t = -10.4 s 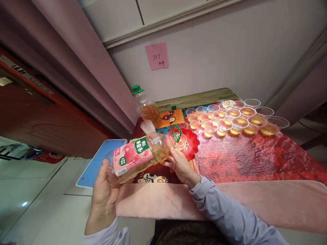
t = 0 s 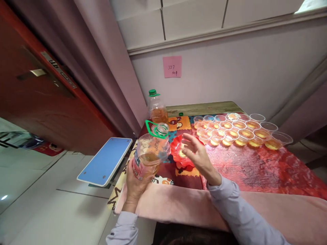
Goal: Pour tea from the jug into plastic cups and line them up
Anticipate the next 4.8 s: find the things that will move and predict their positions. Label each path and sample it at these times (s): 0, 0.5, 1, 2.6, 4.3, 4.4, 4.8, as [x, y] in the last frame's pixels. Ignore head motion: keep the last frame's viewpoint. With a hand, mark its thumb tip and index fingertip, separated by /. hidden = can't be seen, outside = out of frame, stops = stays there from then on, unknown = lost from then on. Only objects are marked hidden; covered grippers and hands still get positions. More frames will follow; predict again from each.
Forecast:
tea jug with pink label: [148, 155] [155, 156] [155, 156] [146, 153] stops
left hand: [153, 173]/[132, 158] [131, 163]/[132, 160] [130, 162]/[140, 156] [123, 155]/[124, 154] [126, 153]/[126, 149] stops
right hand: [181, 147]/[182, 134] [171, 150]/[173, 145] [178, 144]/[175, 138] [178, 146]/[170, 145] [178, 146]/[170, 147] stops

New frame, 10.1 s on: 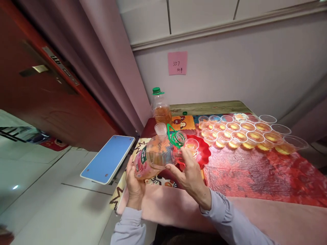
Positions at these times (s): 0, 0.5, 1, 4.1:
left hand: [134, 164]/[135, 156] [155, 174]/[135, 158] [152, 172]/[133, 157] [151, 173]/[130, 160]
right hand: [166, 163]/[173, 147] [172, 155]/[178, 134] [190, 150]/[190, 137] [163, 131]/[165, 133]

